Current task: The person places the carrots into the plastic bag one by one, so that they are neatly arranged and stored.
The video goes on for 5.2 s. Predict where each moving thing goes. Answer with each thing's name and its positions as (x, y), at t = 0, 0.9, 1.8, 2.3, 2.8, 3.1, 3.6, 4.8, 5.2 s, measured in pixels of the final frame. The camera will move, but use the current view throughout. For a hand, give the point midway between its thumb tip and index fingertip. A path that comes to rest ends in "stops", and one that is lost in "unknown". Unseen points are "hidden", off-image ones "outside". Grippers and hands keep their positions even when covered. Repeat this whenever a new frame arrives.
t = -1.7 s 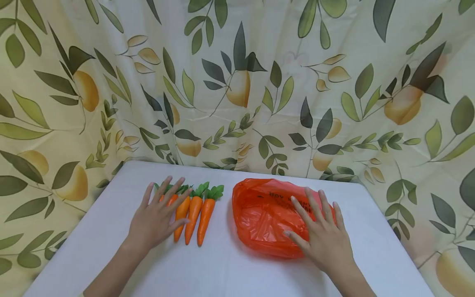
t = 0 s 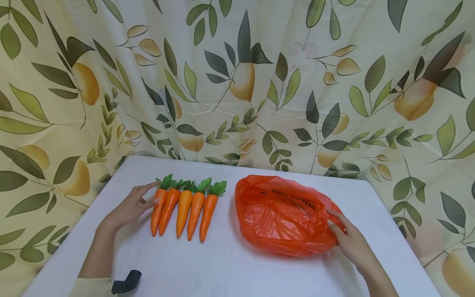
orange toy carrot: (157, 209) (157, 209) (165, 195) (184, 190) (208, 188) (225, 186) (246, 190) (283, 211) (292, 215)
left hand: (168, 192) (172, 202) (180, 188) (199, 183) (221, 182) (237, 180) (259, 185) (299, 205) (308, 209)
right hand: (335, 214) (337, 216) (333, 215) (331, 214) (329, 214) (328, 214) (327, 214) (326, 214) (323, 215)

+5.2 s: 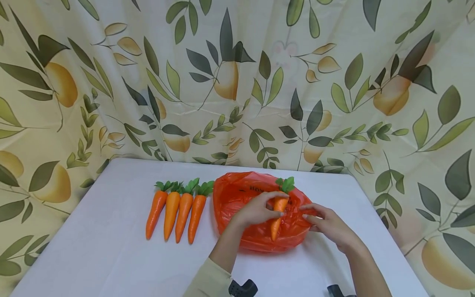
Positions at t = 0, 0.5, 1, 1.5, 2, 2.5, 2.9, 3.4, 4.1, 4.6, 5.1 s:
left hand: (294, 205) (298, 213) (296, 208) (293, 212) (293, 212) (291, 207) (286, 201) (267, 194) (230, 188) (192, 191) (163, 193)

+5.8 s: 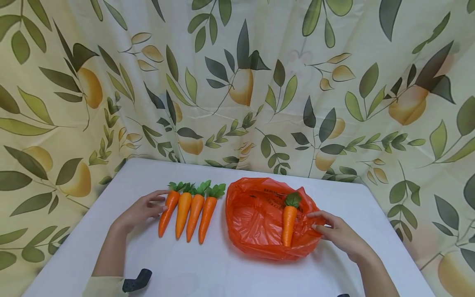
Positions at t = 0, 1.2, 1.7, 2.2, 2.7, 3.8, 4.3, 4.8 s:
orange toy carrot: (168, 210) (167, 208) (167, 206) (172, 201) (186, 196) (219, 190) (238, 191) (253, 194)
left hand: (178, 200) (181, 203) (182, 201) (185, 197) (196, 192) (228, 184) (245, 186) (261, 189)

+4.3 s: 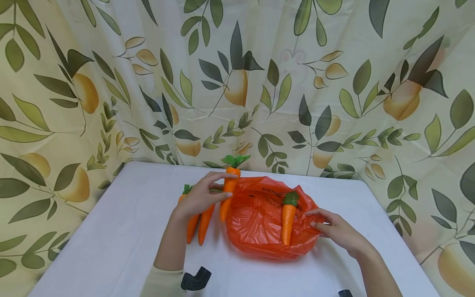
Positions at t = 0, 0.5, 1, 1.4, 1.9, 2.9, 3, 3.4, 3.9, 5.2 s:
orange toy carrot: (229, 191) (243, 192) (261, 201) (270, 209) (275, 217) stops
left hand: (242, 186) (257, 188) (276, 197) (284, 205) (289, 214) (291, 213) (291, 214) (289, 215) (289, 215) (282, 200)

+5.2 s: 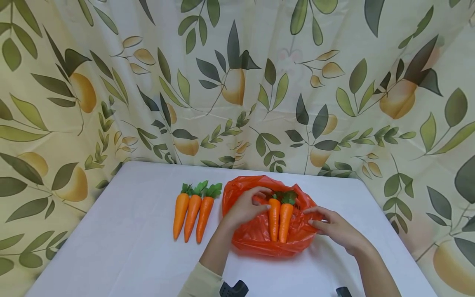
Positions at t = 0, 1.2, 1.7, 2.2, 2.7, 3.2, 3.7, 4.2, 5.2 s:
left hand: (279, 199) (254, 188) (226, 185) (197, 190) (187, 198) (190, 203) (192, 204) (193, 207) (189, 200)

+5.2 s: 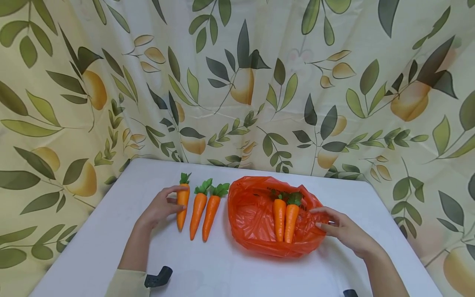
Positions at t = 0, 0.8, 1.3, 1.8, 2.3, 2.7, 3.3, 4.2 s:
yellow-orange toy carrot: (182, 205) (188, 195) (197, 190) (203, 188) (217, 187) (231, 189) (247, 189) (274, 208)
left hand: (195, 199) (202, 190) (211, 185) (217, 184) (231, 183) (245, 185) (260, 186) (289, 205)

